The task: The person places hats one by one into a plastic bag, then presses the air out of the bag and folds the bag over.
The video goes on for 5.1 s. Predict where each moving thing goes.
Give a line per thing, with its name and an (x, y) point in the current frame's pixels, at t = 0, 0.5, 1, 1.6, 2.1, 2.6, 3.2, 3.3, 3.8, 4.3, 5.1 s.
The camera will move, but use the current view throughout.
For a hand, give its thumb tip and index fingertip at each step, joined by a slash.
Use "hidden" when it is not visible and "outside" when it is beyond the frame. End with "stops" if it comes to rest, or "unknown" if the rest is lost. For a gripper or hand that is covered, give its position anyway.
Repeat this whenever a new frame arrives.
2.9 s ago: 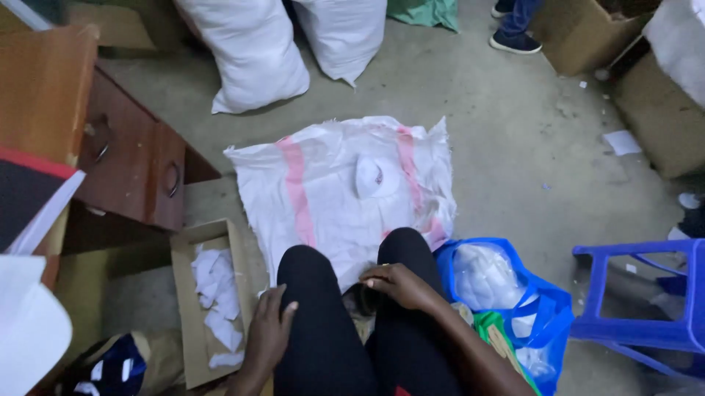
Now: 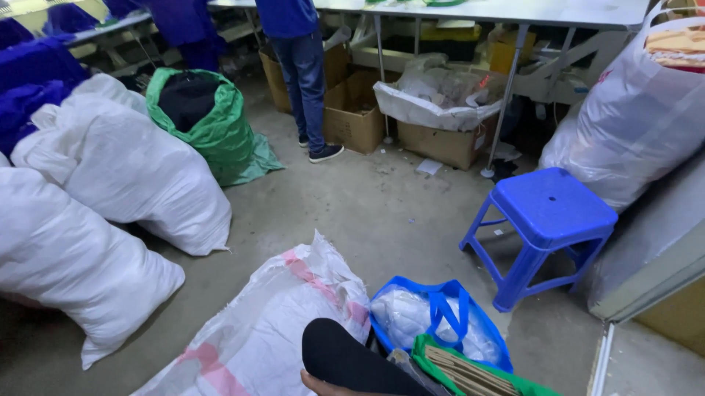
white cap with Swedish flag logo: hidden hidden outside (295, 390) (293, 390) (306, 378) (298, 371) outside outside outside outside

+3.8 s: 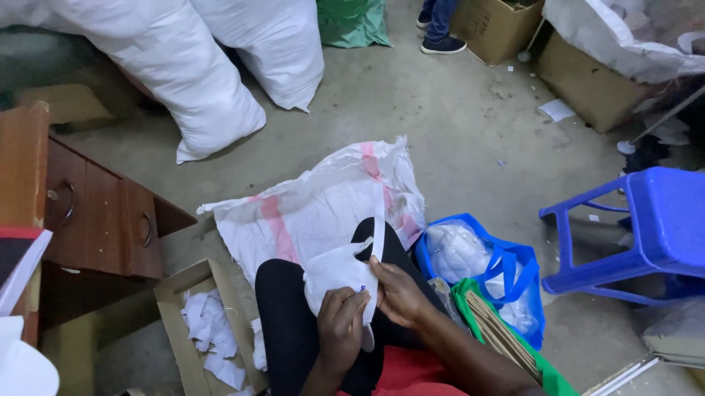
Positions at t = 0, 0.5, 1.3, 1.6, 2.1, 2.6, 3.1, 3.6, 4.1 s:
white cap with Swedish flag logo: (339, 286) (339, 284) (344, 278) (336, 283) (333, 284) (328, 281) (340, 269) (357, 283) (345, 292)
purple thread snips: hidden hidden hidden hidden hidden hidden outside outside (298, 342)
left hand: (367, 299)/(367, 289) (368, 303)/(366, 291) (351, 306)/(349, 299) (337, 308)/(337, 309) (346, 308)/(343, 290) (346, 309)/(351, 306) (269, 299)/(270, 298) outside (306, 346)/(300, 318)
right hand: (376, 259)/(356, 271) (371, 262)/(361, 279) (367, 264)/(367, 284) (363, 266)/(358, 282) (362, 265)/(358, 283) (353, 274)/(353, 288) (361, 273)/(357, 268) (386, 265)/(381, 258) (369, 280)/(358, 286)

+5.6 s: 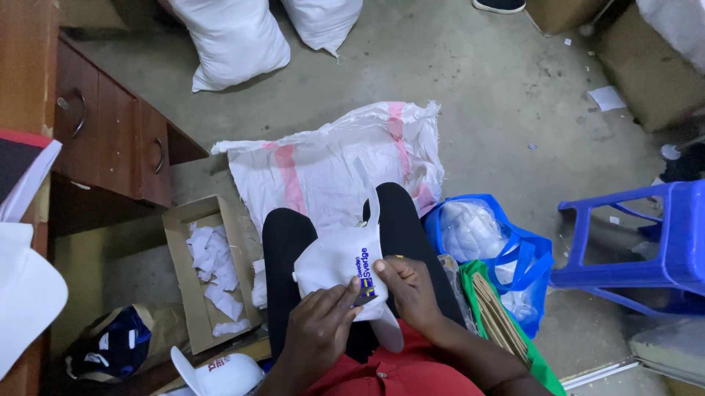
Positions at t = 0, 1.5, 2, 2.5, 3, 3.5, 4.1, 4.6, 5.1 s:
white cap with Swedish flag logo: (339, 272) (332, 288) (329, 281) (331, 277) (331, 280) (330, 281) (330, 282) (332, 277) (334, 275)
left hand: (354, 312)/(357, 280) (339, 313)/(344, 283) (342, 311)/(346, 281) (345, 307)/(345, 278) (341, 311)/(341, 282) (340, 312)/(342, 282) (341, 310)/(342, 283) (347, 317)/(344, 287) (350, 314)/(345, 287)
right hand: (379, 266)/(381, 290) (368, 276)/(363, 273) stops

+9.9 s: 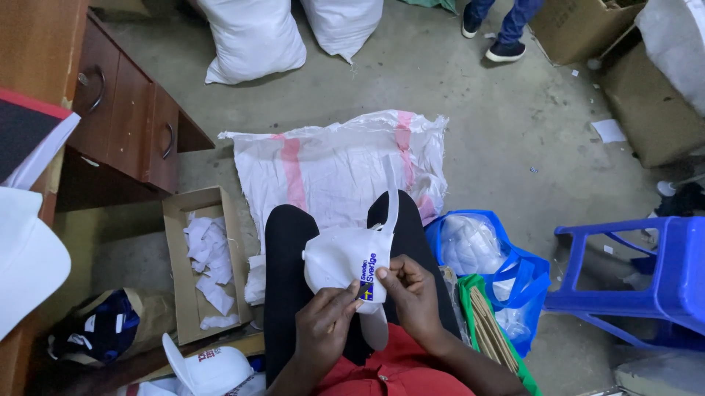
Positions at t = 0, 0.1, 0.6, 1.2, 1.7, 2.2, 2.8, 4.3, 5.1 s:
white cap with Swedish flag logo: (347, 266) (347, 266) (348, 266) (353, 260) (356, 255) (349, 251) (355, 259) (348, 264) (341, 272)
right hand: (380, 275)/(379, 278) (380, 274)/(378, 277) (380, 275)/(379, 280) (385, 272)/(379, 270) (382, 277)/(382, 269) (380, 276)/(381, 267) (382, 272)/(371, 260) (381, 273)/(369, 266) (378, 274)/(369, 286)

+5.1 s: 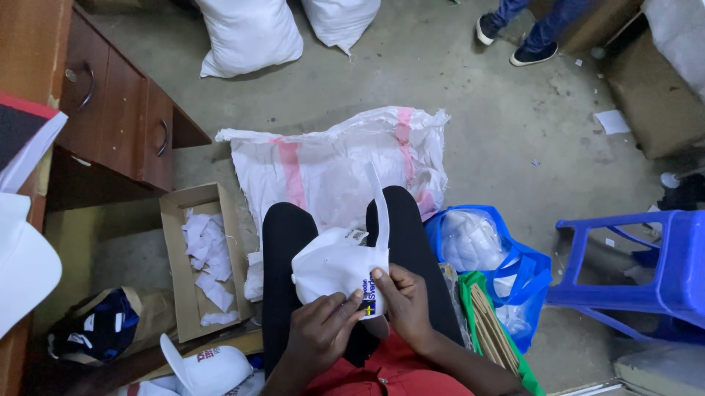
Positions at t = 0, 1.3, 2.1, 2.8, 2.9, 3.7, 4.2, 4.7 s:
purple thread snips: (357, 308) (332, 304) (342, 299) hidden hidden (330, 307) (329, 318) hidden

